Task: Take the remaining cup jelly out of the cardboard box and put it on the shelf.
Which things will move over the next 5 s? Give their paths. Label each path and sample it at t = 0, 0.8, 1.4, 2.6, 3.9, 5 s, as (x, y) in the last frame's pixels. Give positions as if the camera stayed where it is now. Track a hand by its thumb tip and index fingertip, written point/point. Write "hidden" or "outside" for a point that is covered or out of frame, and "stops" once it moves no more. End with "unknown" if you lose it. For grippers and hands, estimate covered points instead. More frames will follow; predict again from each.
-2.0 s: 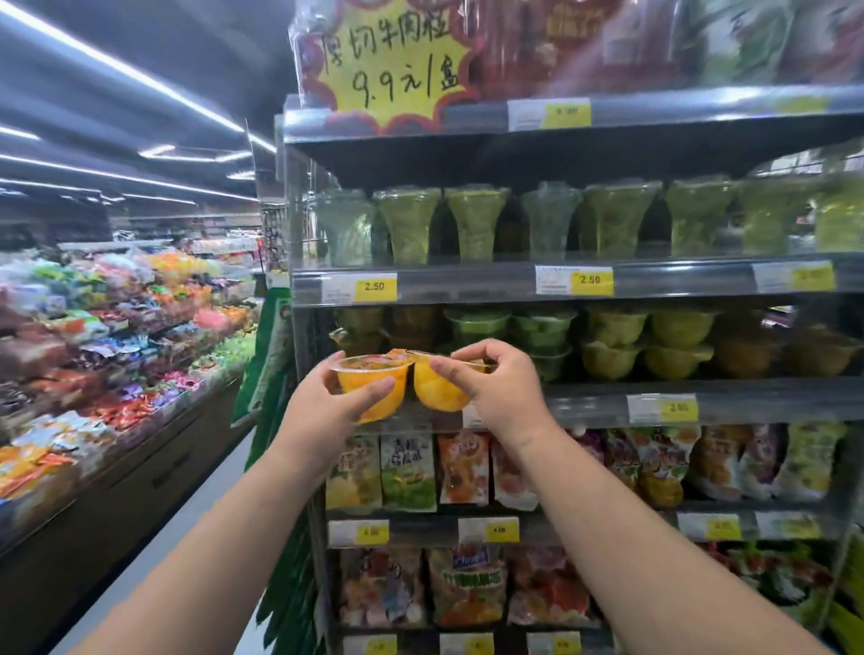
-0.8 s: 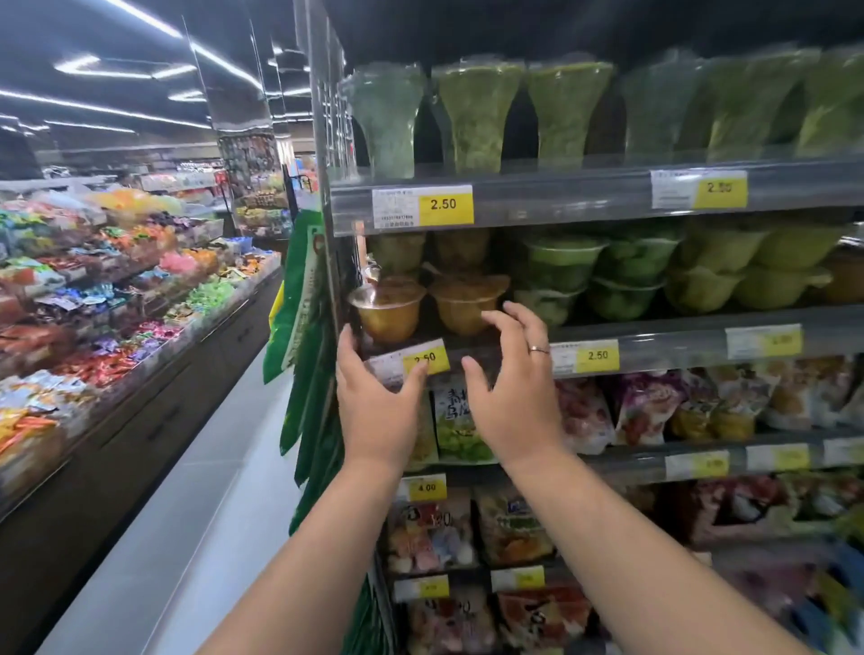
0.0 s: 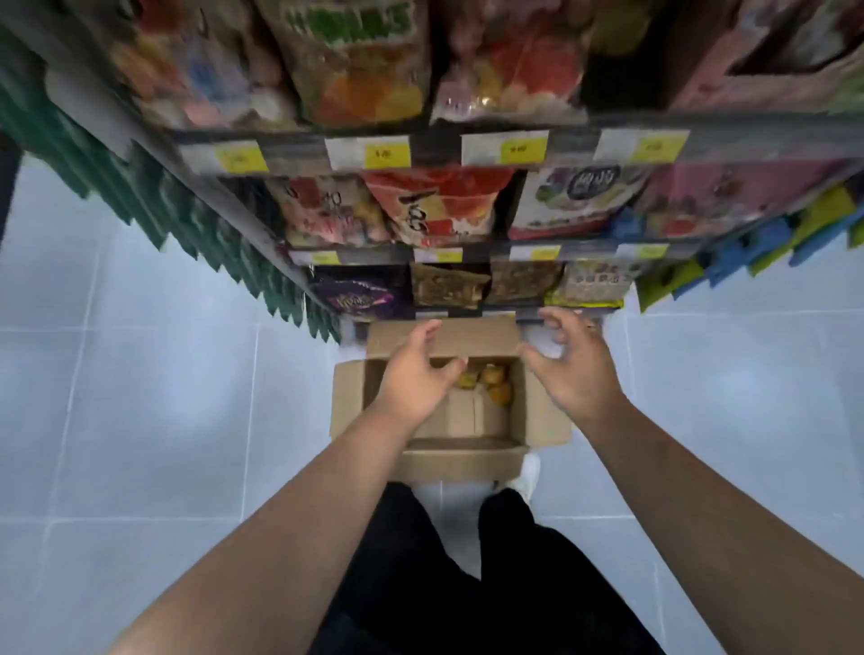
yellow jelly cup: (466, 378) (466, 378) (437, 386) hidden hidden hidden
yellow jelly cup: hidden (465, 382) (464, 382) outside hidden hidden
left hand: (468, 363)/(443, 331) (442, 390)/(421, 387) (448, 383)/(436, 383) outside unknown
right hand: (517, 350)/(536, 318) (460, 390)/(468, 392) (452, 383)/(468, 378) outside unknown

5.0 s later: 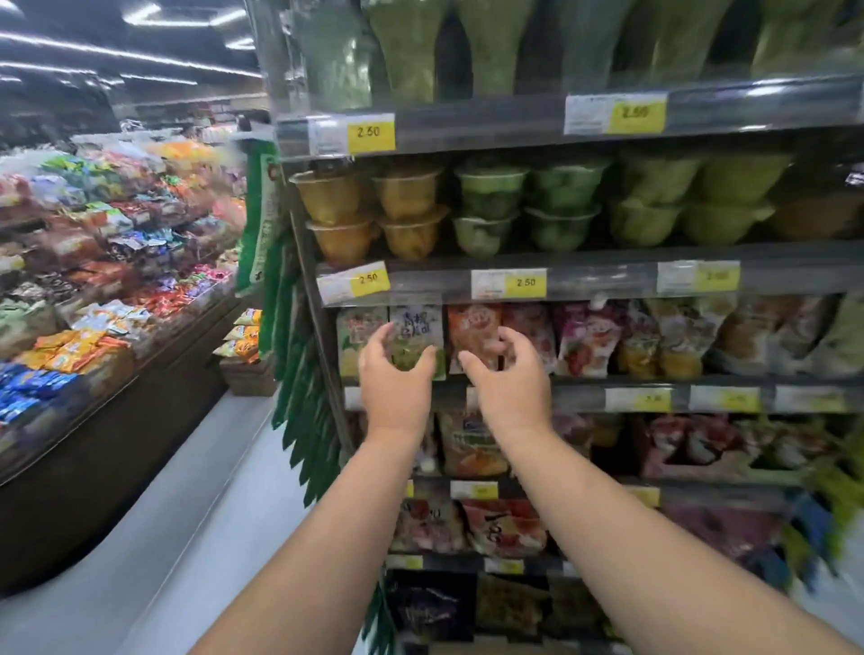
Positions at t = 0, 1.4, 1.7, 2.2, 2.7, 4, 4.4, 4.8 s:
orange jelly cup: outside outside outside outside outside (844, 240) outside outside
left hand: (440, 348)/(403, 328) outside outside outside outside outside/(821, 228) outside outside/(845, 180)
right hand: (472, 348)/(504, 326) outside outside outside outside outside outside outside

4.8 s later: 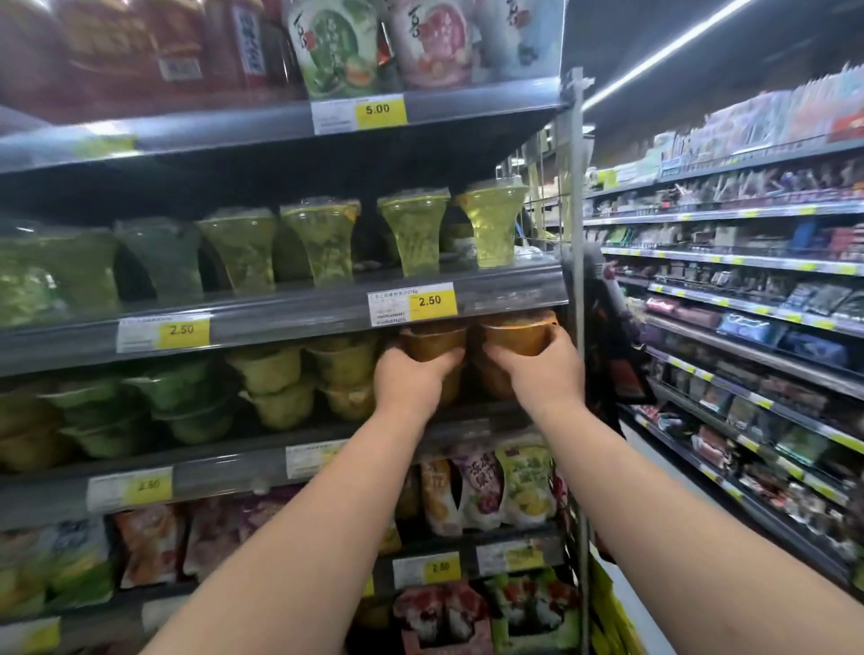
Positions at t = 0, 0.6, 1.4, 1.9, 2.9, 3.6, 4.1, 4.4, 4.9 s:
left hand: (469, 344)/(429, 349) (453, 350)/(421, 343) (448, 254)/(408, 209) (415, 208)/(408, 169) (251, 253)/(200, 211) (137, 247)/(106, 210) (57, 255)/(42, 209) (39, 235)/(52, 228) outside
right hand: (488, 340)/(525, 328) (478, 345)/(511, 335) (488, 269)/(530, 217) (494, 214)/(483, 168) (304, 249)/(357, 182) (247, 252)/(292, 196) (123, 267)/(156, 194) (137, 255)/(165, 202) (8, 300)/(28, 241)

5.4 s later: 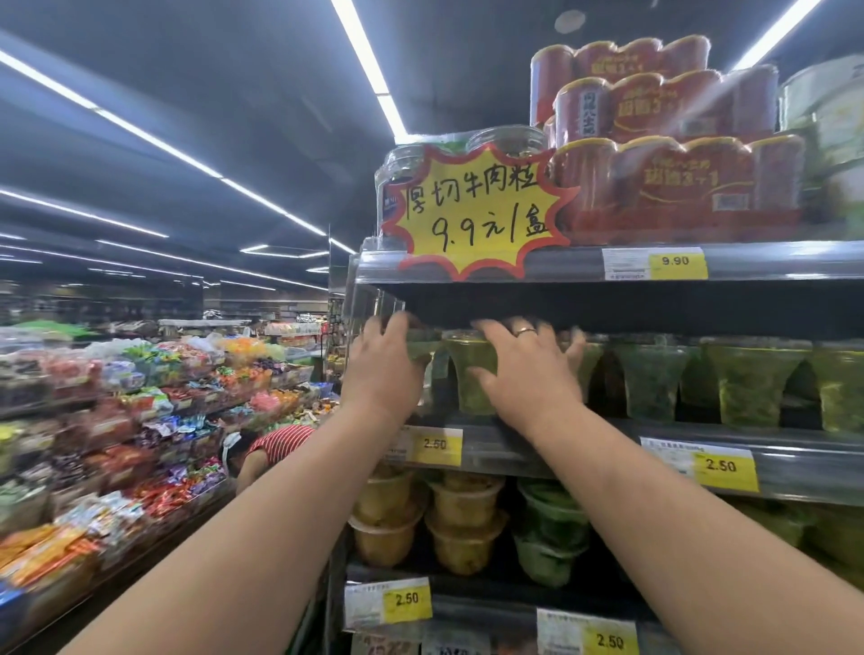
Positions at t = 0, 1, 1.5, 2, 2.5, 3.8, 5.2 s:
left hand: (413, 359)/(406, 319) (390, 506)/(354, 469) (394, 504)/(354, 475) (451, 584)/(411, 546) (590, 543)/(510, 511) (835, 630)/(720, 547) outside
right hand: (472, 357)/(477, 310) (455, 533)/(465, 503) (442, 518)/(484, 484) (480, 576)/(515, 520) (637, 550)/(706, 522) (812, 610)/(845, 563) outside

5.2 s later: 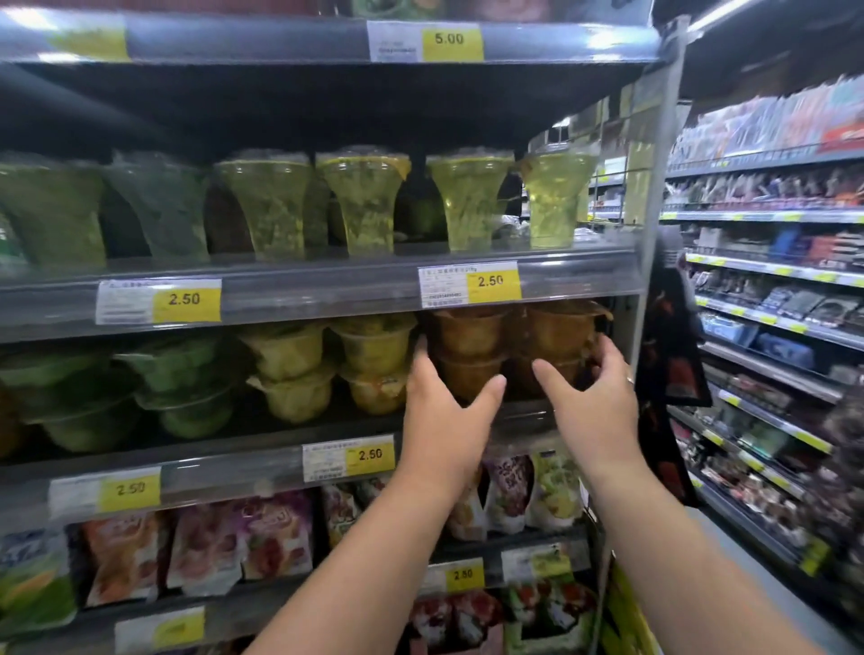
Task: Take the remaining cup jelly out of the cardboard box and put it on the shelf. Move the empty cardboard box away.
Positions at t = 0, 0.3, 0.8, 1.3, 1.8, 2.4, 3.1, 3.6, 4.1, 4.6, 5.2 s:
left hand: (503, 376)/(428, 331) (503, 332)/(446, 320) (498, 337)/(455, 321) (493, 356)/(442, 323) (314, 543)/(306, 514) outside outside outside outside outside outside
right hand: (540, 354)/(592, 323) (525, 332)/(563, 312) (525, 343)/(559, 317) (517, 371)/(593, 329) (390, 546)/(444, 497) outside outside outside outside outside outside

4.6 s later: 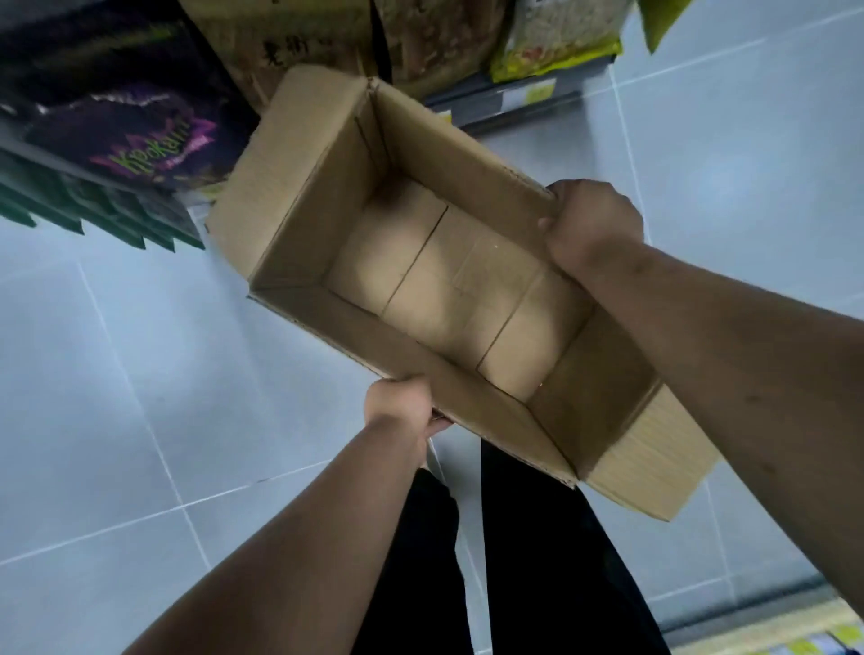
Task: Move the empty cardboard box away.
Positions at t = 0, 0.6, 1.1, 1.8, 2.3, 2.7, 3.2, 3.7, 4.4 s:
open cardboard box: (452, 290) outside hidden hidden hidden hidden hidden outside outside
left hand: (423, 392)/(435, 388) (818, 377)/(741, 380) unknown
right hand: (559, 223)/(551, 214) outside unknown

